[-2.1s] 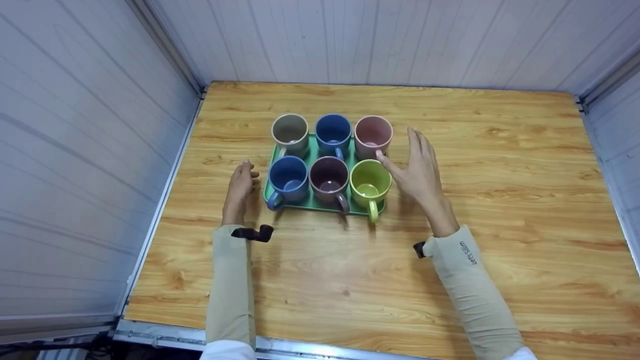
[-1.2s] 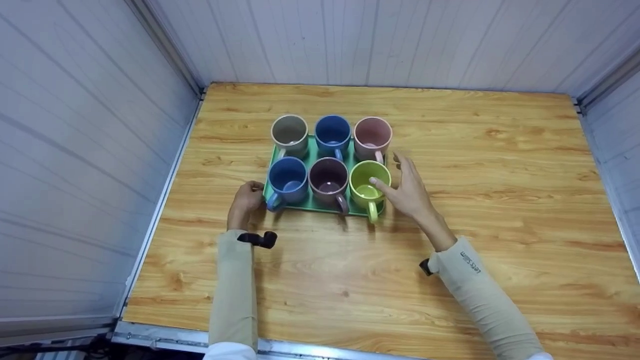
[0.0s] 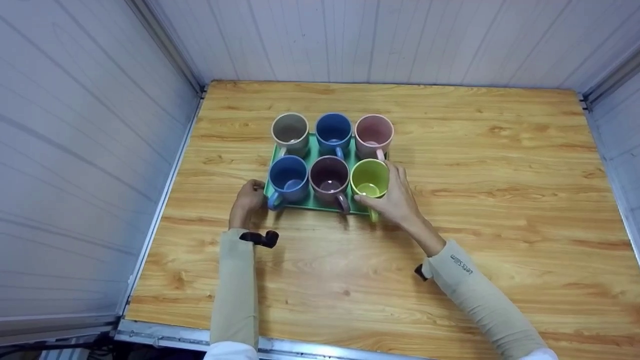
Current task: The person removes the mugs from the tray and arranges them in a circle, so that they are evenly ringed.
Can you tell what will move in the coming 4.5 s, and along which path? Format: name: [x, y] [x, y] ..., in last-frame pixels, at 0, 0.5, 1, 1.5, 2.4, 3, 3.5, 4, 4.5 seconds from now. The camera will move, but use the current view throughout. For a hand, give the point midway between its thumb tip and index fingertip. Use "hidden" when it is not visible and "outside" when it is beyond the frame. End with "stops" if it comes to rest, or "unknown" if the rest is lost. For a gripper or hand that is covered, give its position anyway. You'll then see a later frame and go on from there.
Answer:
lime green mug: [370, 183] [371, 185] [378, 185] [396, 186] [454, 165] [472, 158] [471, 150] [473, 147] [475, 146]
right hand: [366, 176] [367, 180] [373, 182] [393, 182] [453, 158] [474, 150] [472, 141] stops

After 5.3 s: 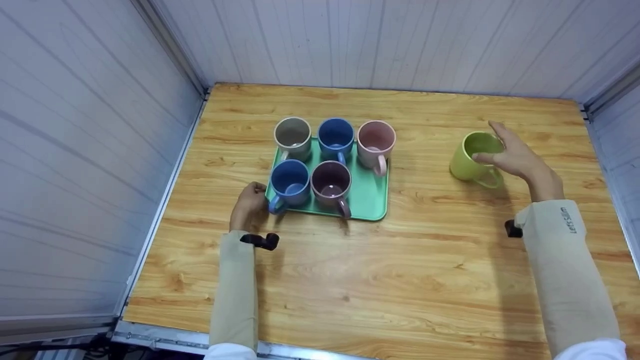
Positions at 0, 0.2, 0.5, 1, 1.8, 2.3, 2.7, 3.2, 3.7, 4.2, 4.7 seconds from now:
right hand: [477, 136] [472, 129] [455, 125] [426, 127] [394, 140] [384, 141] [376, 140] stops

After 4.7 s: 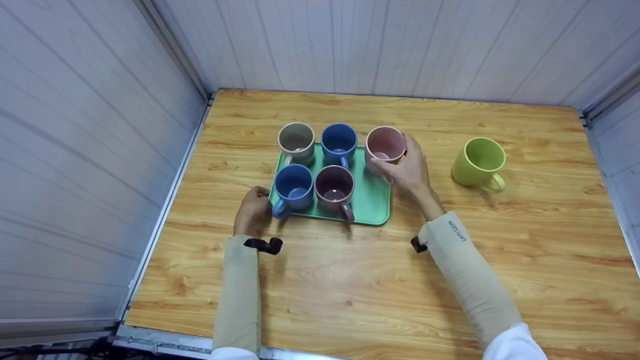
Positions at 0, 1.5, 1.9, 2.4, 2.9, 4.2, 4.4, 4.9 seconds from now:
pink mug: [385, 148] [412, 172] [421, 178] [436, 182] [449, 186] [474, 194] [477, 194] [484, 194]
right hand: [381, 144] [409, 169] [418, 174] [434, 177] [449, 183] [477, 190] [480, 190] [488, 190]

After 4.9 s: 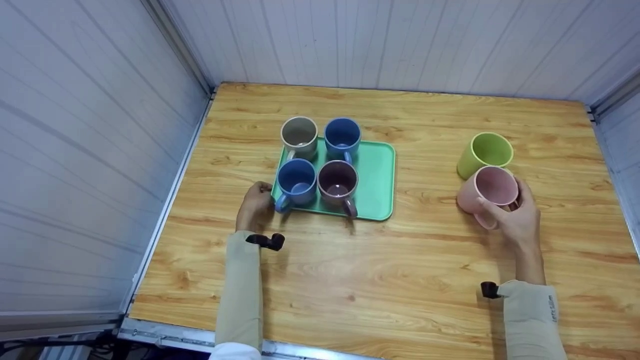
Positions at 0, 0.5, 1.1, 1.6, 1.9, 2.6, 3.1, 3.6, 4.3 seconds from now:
pink mug: [490, 190] [499, 190] stops
right hand: [493, 185] [501, 187] [506, 186] [513, 184] [515, 179] [486, 163] [448, 160] [416, 163] [375, 171]

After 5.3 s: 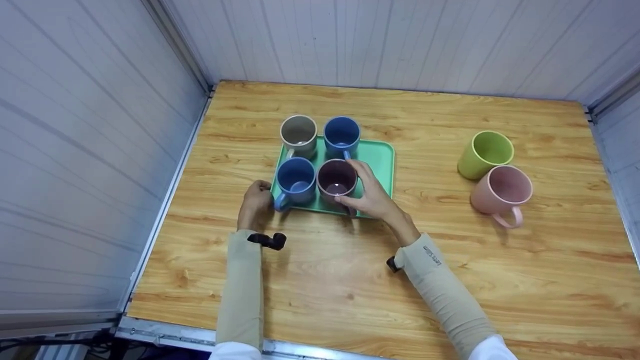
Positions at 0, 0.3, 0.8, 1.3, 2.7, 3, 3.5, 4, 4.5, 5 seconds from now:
dark purple mug: [337, 181] [337, 182] [337, 185] [351, 185] [426, 190] [438, 194] [451, 198] [460, 201] [467, 205] [471, 208]
right hand: [338, 178] [337, 176] [336, 180] [349, 182] [425, 186] [437, 189] [451, 194] [460, 198] [468, 201] [472, 204]

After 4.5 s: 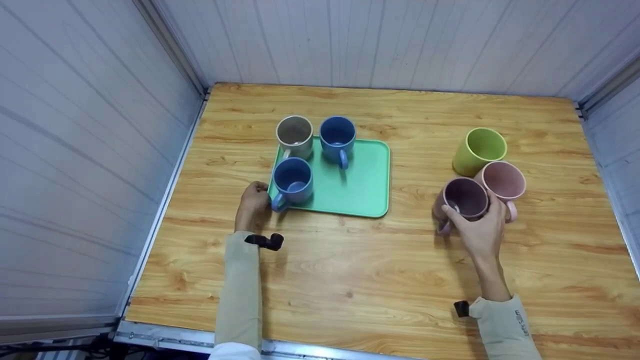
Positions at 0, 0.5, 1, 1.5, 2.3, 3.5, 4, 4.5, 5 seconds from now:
right hand: [463, 197] [468, 200] [468, 201] [470, 201] [470, 200] [473, 201] [472, 191] [438, 174] [401, 168]

